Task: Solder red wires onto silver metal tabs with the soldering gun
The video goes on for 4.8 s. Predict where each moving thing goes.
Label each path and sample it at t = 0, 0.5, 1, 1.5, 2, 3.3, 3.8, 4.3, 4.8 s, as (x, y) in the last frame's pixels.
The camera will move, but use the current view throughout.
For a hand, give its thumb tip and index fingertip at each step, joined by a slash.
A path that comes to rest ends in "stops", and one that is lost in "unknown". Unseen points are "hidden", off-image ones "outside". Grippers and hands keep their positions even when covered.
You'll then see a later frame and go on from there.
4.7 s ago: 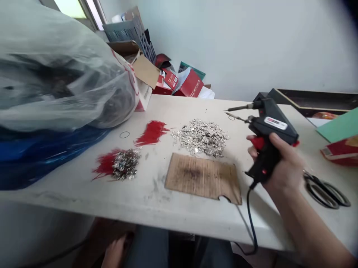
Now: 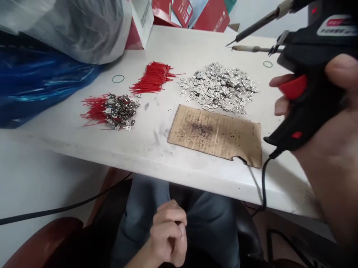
black and red soldering gun: hidden hidden (324, 60) (348, 57) (357, 53) (342, 56) (327, 64) (329, 65) (332, 64)
scorched cardboard piece: (216, 135) (216, 135) (216, 135) (217, 135) (218, 125) (224, 120) stops

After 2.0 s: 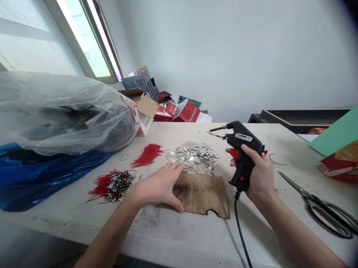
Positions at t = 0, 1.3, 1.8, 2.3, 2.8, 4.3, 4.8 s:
left hand: (184, 211)/(188, 171) (191, 166)/(192, 167) (192, 166)/(193, 168) (197, 189)/(197, 192) (200, 190)/(200, 191) (213, 193)/(217, 191) (211, 191)/(214, 187)

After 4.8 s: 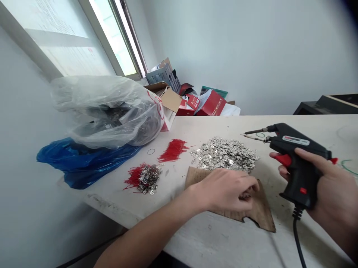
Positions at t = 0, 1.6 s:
black and red soldering gun: (299, 157) (310, 154)
left hand: (250, 198)/(253, 194) (213, 160)/(213, 162)
right hand: (289, 153)/(287, 151) (301, 146)/(290, 144)

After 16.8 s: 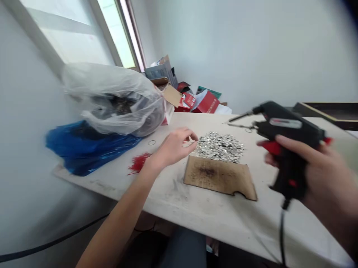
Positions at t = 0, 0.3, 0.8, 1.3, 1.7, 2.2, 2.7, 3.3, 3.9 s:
black and red soldering gun: (289, 143) (280, 132) (273, 138) (269, 140) (268, 141) stops
pinch of silver metal tabs: hidden hidden (210, 147) (215, 152) (215, 152) (224, 156) (230, 169) (232, 171) (234, 171)
left hand: (195, 142)/(197, 144) (213, 144)/(213, 143) (212, 147)/(214, 146) (219, 154)/(219, 151) (218, 152)/(219, 155) (227, 157)/(229, 159) (232, 172)/(234, 177) (231, 175)/(239, 175) (237, 175)/(243, 174)
right hand: (274, 138)/(277, 137) (269, 127)/(267, 127) (266, 134)/(263, 134) (263, 135)/(259, 136) (261, 136)/(258, 136) stops

